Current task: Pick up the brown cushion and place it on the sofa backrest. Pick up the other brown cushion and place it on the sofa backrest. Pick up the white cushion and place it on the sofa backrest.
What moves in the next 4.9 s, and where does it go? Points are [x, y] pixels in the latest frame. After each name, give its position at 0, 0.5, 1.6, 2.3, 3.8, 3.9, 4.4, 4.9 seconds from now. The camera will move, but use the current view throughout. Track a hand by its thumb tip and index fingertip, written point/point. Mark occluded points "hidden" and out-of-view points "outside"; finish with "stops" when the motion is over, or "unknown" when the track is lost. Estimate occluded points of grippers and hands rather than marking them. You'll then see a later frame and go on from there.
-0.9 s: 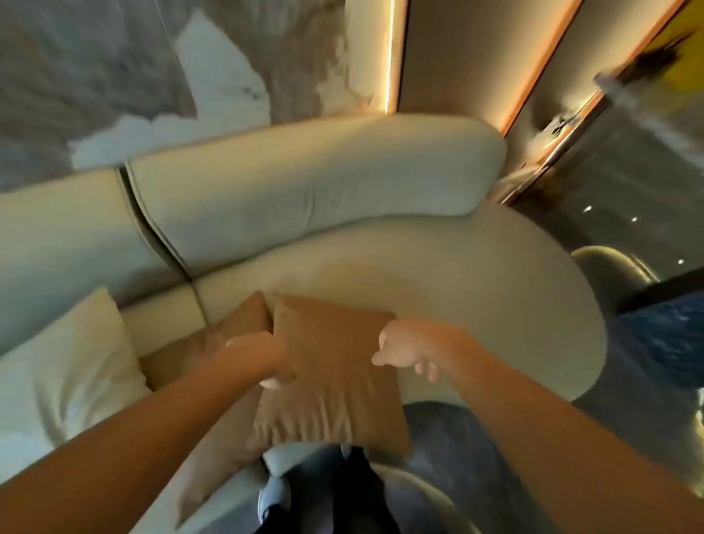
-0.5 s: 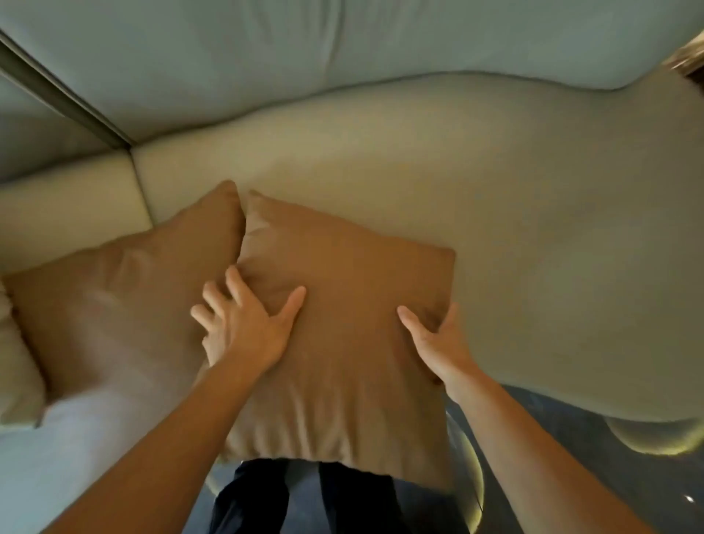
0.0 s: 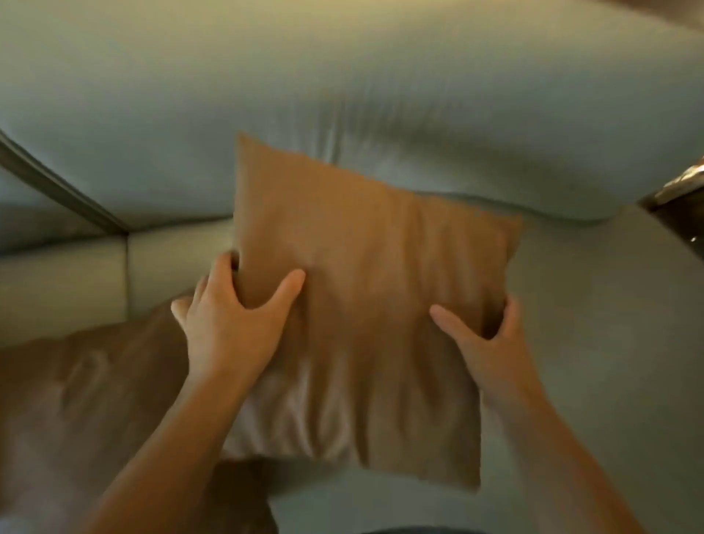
brown cushion: [363, 317] [396, 156] [241, 198] [241, 198] hidden hidden hidden hidden
brown cushion: [88, 418] [88, 418] [111, 460] [5, 189] outside stops
left hand: [297, 270]/[251, 259] [339, 209]/[296, 174] [4, 468]/outside outside outside outside outside outside
right hand: [430, 308]/[478, 282] [437, 195]/[477, 166] [105, 433]/[196, 371] [65, 192]/[156, 139] outside outside outside outside

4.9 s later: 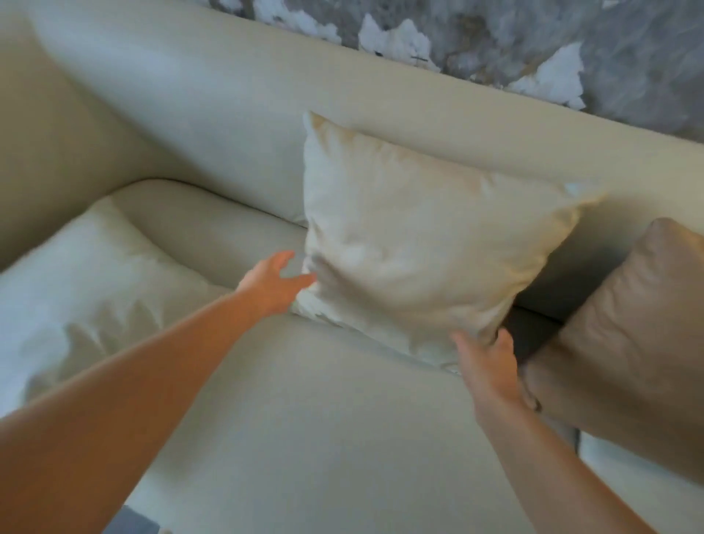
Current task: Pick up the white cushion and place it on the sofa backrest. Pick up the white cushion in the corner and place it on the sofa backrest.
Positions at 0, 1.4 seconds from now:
white cushion: [424, 248] [271, 199]
white cushion: [93, 306] [65, 126]
left hand: [313, 273]/[293, 250] [62, 158]/[31, 113]
right hand: [450, 333]/[489, 327] [161, 182]/[185, 186]

